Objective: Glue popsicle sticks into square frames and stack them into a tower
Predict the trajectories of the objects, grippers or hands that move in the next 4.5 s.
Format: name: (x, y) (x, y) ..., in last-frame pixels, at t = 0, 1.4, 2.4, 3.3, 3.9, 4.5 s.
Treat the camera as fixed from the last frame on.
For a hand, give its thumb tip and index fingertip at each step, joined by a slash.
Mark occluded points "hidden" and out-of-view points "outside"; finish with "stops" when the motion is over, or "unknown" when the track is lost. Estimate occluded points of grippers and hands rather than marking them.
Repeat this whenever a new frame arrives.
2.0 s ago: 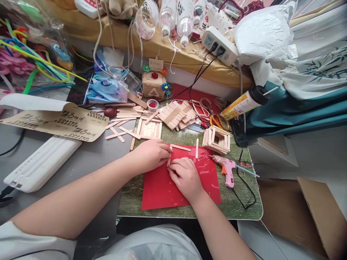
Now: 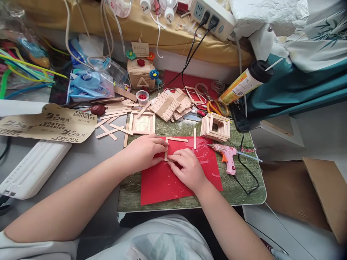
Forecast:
left hand: (163, 157)/(166, 154) (165, 153)/(166, 155) (167, 157)/(168, 153) (166, 155)/(166, 156) (170, 149)/(169, 149) (173, 149)/(168, 152)
right hand: (170, 161)/(166, 159) (168, 161)/(165, 163) (184, 161)/(181, 161) (168, 138)/(166, 141) (176, 143)/(173, 139) (176, 147)/(172, 144)

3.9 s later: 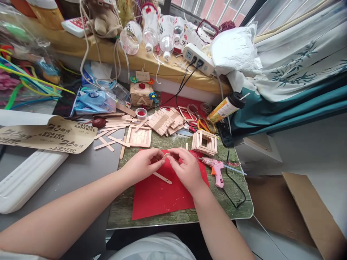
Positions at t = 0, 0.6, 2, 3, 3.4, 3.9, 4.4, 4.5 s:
U-shaped popsicle stick frame: (162, 162) (161, 164) (164, 158) (166, 158) (162, 158) (158, 167) stops
left hand: (165, 162)/(163, 162) (167, 162)/(162, 165) (164, 159)/(162, 159) (167, 163)/(165, 159) (170, 167)/(167, 164) (170, 168)/(169, 168) (171, 171)/(168, 170) (171, 171)/(168, 170)
right hand: (170, 157)/(167, 153) (170, 160)/(166, 157) (165, 173)/(163, 168) (176, 168)/(187, 159) (172, 165)/(171, 166) (173, 172)/(172, 166) stops

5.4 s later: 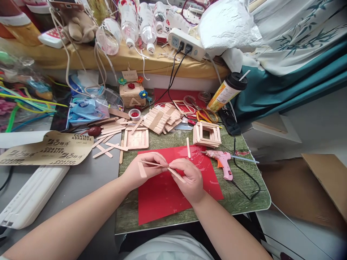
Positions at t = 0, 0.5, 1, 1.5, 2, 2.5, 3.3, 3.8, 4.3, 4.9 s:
U-shaped popsicle stick frame: (154, 165) (158, 158) (160, 157) (160, 153) (168, 160) (166, 159) (169, 161) (172, 154) (174, 158) (172, 160)
left hand: (167, 169)/(166, 167) (167, 167)/(165, 163) (167, 166)/(166, 159) (165, 163)/(156, 156) (169, 170)/(162, 161) (167, 170)/(165, 162) (161, 165)/(163, 165) (163, 160)/(161, 156) (166, 167)/(164, 163) (169, 172)/(165, 164)
right hand: (171, 170)/(168, 167) (171, 170)/(168, 169) (173, 170)/(174, 163) (183, 155)/(177, 157) (168, 169)/(170, 171) (185, 152)/(183, 151) (179, 163)/(181, 156) (182, 155)/(184, 150) (185, 159)/(186, 154) (182, 157)/(181, 152)

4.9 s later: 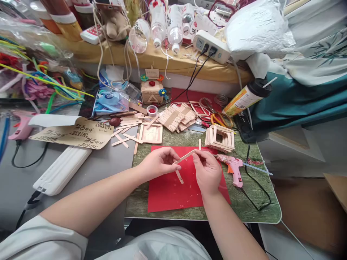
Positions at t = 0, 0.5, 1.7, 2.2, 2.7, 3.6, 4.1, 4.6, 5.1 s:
U-shaped popsicle stick frame: (184, 157) (173, 150) (171, 160) (166, 165) (167, 165) (168, 165) (179, 175) stops
single popsicle stick: (200, 145) (200, 145) (193, 169) stops
left hand: (182, 167)/(177, 160) (171, 161)/(172, 154) (166, 185)/(176, 156) (172, 178)/(180, 152) (172, 177)/(180, 156) (174, 176)/(182, 156) (183, 181)/(188, 155) stops
right hand: (194, 156)/(194, 151) (194, 164)/(192, 155) (191, 176)/(187, 169) (194, 174)/(187, 168) (191, 172)/(186, 166) (190, 178)/(188, 170) stops

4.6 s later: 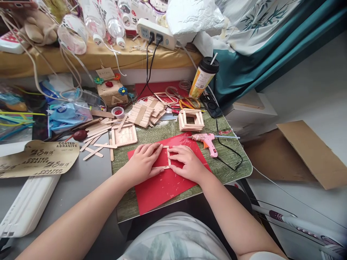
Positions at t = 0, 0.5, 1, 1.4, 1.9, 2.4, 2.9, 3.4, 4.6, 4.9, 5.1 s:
U-shaped popsicle stick frame: (162, 167) (162, 167) (162, 167) (162, 167) (162, 167) (162, 167) (162, 167) (149, 145) stops
pink hot glue gun: (207, 140) (207, 140) (207, 140) (207, 140) (207, 140) (207, 140) (200, 144) (192, 146) (185, 150) stops
left hand: (165, 168)/(164, 146) (165, 168)/(165, 145) (165, 168)/(165, 145) (165, 168)/(165, 145) (165, 169)/(164, 145) (164, 168)/(163, 145) (162, 167)/(162, 145) (163, 173)/(171, 159) stops
right hand: (171, 165)/(167, 160) (172, 166)/(167, 159) (172, 162)/(168, 159) (172, 162)/(167, 160) (176, 161)/(171, 156) (209, 148)/(210, 144) (195, 155)/(193, 148) (185, 152)/(187, 150) (180, 155)/(176, 147) stops

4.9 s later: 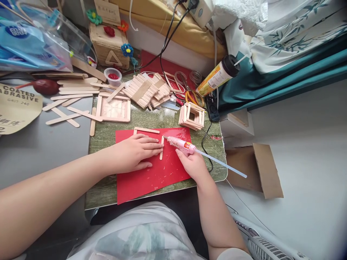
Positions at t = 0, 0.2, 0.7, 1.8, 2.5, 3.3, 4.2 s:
U-shaped popsicle stick frame: (143, 130) (143, 130) (143, 130) (143, 130) (143, 130) (143, 130) (147, 148)
pink hot glue gun: (182, 145) (183, 146) (196, 147) (183, 167) (183, 168) (201, 150) (204, 149)
left hand: (152, 164)/(166, 152) (152, 164)/(166, 152) (152, 164)/(166, 151) (152, 164)/(164, 153) (152, 164)/(164, 153) (150, 164)/(165, 154) (150, 155)/(157, 132)
right hand: (177, 149)/(173, 140) (177, 149)/(174, 140) (187, 150)/(185, 145) (177, 168)/(172, 162) (177, 169)/(171, 163) (196, 154)/(196, 154) (170, 159)/(160, 150)

